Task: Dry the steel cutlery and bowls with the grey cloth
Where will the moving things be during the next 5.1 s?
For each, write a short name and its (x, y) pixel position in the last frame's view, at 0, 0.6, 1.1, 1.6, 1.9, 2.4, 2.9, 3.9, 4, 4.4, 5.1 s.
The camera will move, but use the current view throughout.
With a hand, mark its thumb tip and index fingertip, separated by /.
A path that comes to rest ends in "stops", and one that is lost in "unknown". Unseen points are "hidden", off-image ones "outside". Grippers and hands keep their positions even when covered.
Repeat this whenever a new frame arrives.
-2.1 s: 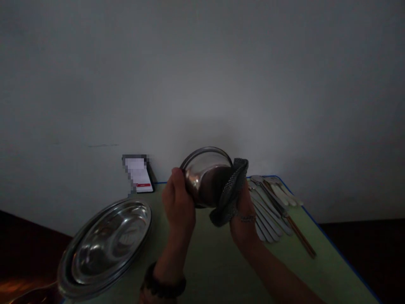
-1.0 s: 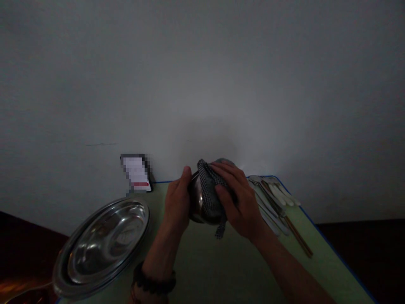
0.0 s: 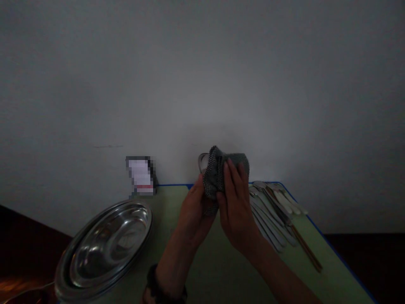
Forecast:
small steel bowl: (212, 176) (231, 186) (223, 184) (215, 172) (221, 189) (217, 181) (199, 181) (213, 212) (212, 204) (208, 195) (202, 184)
grey cloth: (223, 171) (241, 170) (224, 174) (229, 169) (228, 172) (244, 177) (214, 193) (220, 185) (221, 185) (220, 196) (216, 200)
left hand: (204, 175)/(215, 169) (226, 187)/(233, 187) (212, 182)/(216, 182) (205, 176)/(211, 170) (217, 193)/(224, 182) (194, 174)/(199, 178) (189, 177)/(196, 171) (210, 184)/(217, 176) (207, 179)/(214, 171) (203, 178)/(205, 167) (194, 171)/(194, 160)
right hand: (219, 194)/(225, 166) (253, 169)/(239, 162) (231, 185)/(228, 165) (226, 195)/(227, 171) (232, 187)/(228, 167) (245, 173)/(237, 170) (220, 203)/(210, 192) (224, 186)/(223, 179) (223, 184)/(224, 181) (219, 192)/(221, 198) (216, 188)/(215, 208)

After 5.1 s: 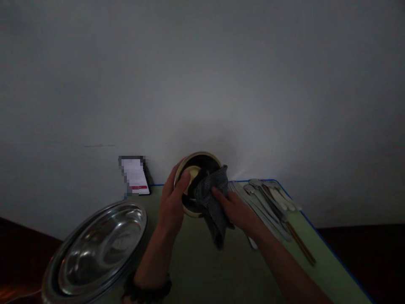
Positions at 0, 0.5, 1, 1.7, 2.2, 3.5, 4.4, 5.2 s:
small steel bowl: (199, 183) (208, 215) (199, 192) (205, 202) (205, 205) (208, 207) (210, 211) (212, 207)
grey cloth: (214, 199) (218, 186) (216, 189) (228, 177) (209, 191) (213, 191) (220, 201) (214, 193)
left hand: (191, 170)/(191, 158) (205, 185)/(211, 181) (195, 182)/(199, 168) (196, 179)/(205, 175) (193, 178)/(205, 177) (201, 186)/(207, 183) (204, 184)/(211, 183) (199, 181)/(210, 184)
right hand: (214, 187)/(213, 207) (218, 188)/(224, 191) (215, 190)/(215, 186) (231, 182)/(230, 172) (221, 189)/(221, 170) (223, 187)/(222, 186) (227, 187)/(232, 180) (206, 213)/(209, 205)

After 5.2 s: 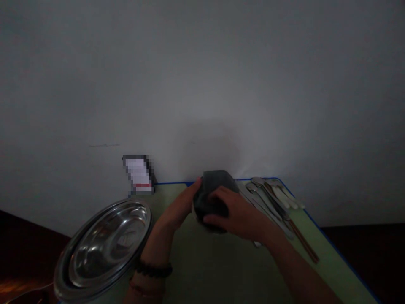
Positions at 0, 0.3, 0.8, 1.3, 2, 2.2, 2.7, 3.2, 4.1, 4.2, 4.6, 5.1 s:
small steel bowl: (214, 204) (214, 206) (217, 206) (228, 207) (208, 201) (220, 219) (214, 180) (205, 192) (336, 279) (332, 286) (325, 275) (326, 274)
grey cloth: (216, 191) (218, 191) (206, 216) (225, 196) (260, 171) (229, 195) (222, 194) (220, 197) (221, 214) stops
left hand: (201, 179)/(212, 182) (205, 179)/(216, 179) (207, 179)/(216, 179) (216, 180)/(225, 179) (202, 177)/(208, 176) (214, 181)/(225, 179) (206, 175)/(202, 161) (196, 177)/(199, 172) (301, 256)/(290, 281) (305, 265)/(290, 290) (301, 269)/(291, 285) (207, 225)/(201, 227)
right hand: (209, 211)/(212, 203) (219, 194)/(213, 185) (202, 224)/(194, 215) (219, 197)/(213, 189) (260, 165)/(254, 164) (224, 186)/(232, 175) (224, 183)/(226, 177) (222, 186)/(223, 183) (340, 249)/(337, 251) (336, 254)/(333, 255) (319, 238)/(318, 236) (244, 231)/(242, 221)

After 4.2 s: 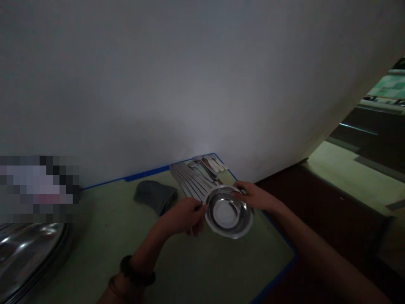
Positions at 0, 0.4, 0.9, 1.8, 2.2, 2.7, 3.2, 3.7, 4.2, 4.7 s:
grey cloth: (156, 196) (156, 196) (156, 196) (161, 195) (162, 194) (175, 178) (168, 178) (155, 170) (137, 214) (139, 242)
shallow steel bowl: (25, 255) (25, 255) (25, 255) (25, 255) outside (146, 205) (142, 208) (134, 218) (143, 221) (146, 221)
left hand: (211, 207)/(203, 226) (211, 210)/(209, 225) (129, 209)/(128, 214) (22, 241)/(18, 223) (46, 228)/(54, 206) (140, 240)/(147, 227) (116, 225)/(115, 211) (104, 223)/(123, 213) (103, 223)/(129, 211) (106, 221)/(130, 213)
right hand: (233, 192)/(234, 195) (229, 188)/(230, 187) (169, 202)/(170, 196) (139, 212)/(143, 199) (146, 203)/(147, 196) (172, 182)/(171, 182) (171, 182)/(169, 181) (156, 175)/(157, 171) (128, 224)/(134, 213) (122, 249)/(118, 257)

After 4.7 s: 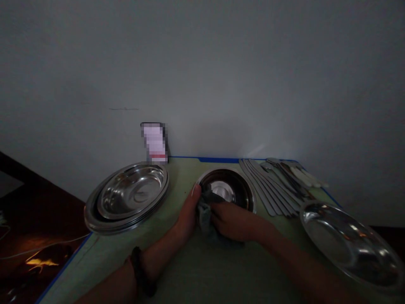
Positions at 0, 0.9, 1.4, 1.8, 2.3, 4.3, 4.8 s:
grey cloth: (212, 215) (207, 197) (226, 175) (220, 169) (219, 178) (242, 169) (241, 170)
shallow steel bowl: (225, 199) (219, 189) (216, 184) (215, 182) (226, 196) (223, 161) (225, 160)
left hand: (201, 182)/(213, 184) (198, 178)/(201, 170) (203, 177)/(199, 166) (209, 193)/(201, 171) (222, 203)/(219, 176) (212, 166)/(214, 169) (215, 167)/(216, 167)
right hand: (207, 215)/(200, 219) (205, 198)/(194, 202) (229, 176)/(217, 169) (220, 183)/(206, 167) (222, 174)/(212, 163) (238, 170)/(240, 165) (237, 169)/(237, 166)

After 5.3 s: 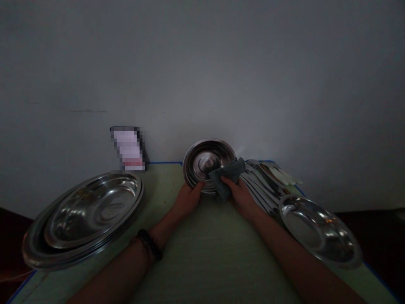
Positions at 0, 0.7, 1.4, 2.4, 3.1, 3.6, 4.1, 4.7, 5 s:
grey cloth: (227, 177) (223, 185) (226, 179) (224, 180) (227, 177) (229, 179) (227, 179) stops
shallow steel bowl: (209, 166) (210, 181) (202, 179) (208, 179) (209, 169) (208, 172) (207, 177) (206, 179) (206, 182)
left hand: (203, 181)/(203, 190) (198, 191)/(196, 190) (185, 183)/(183, 179) unknown

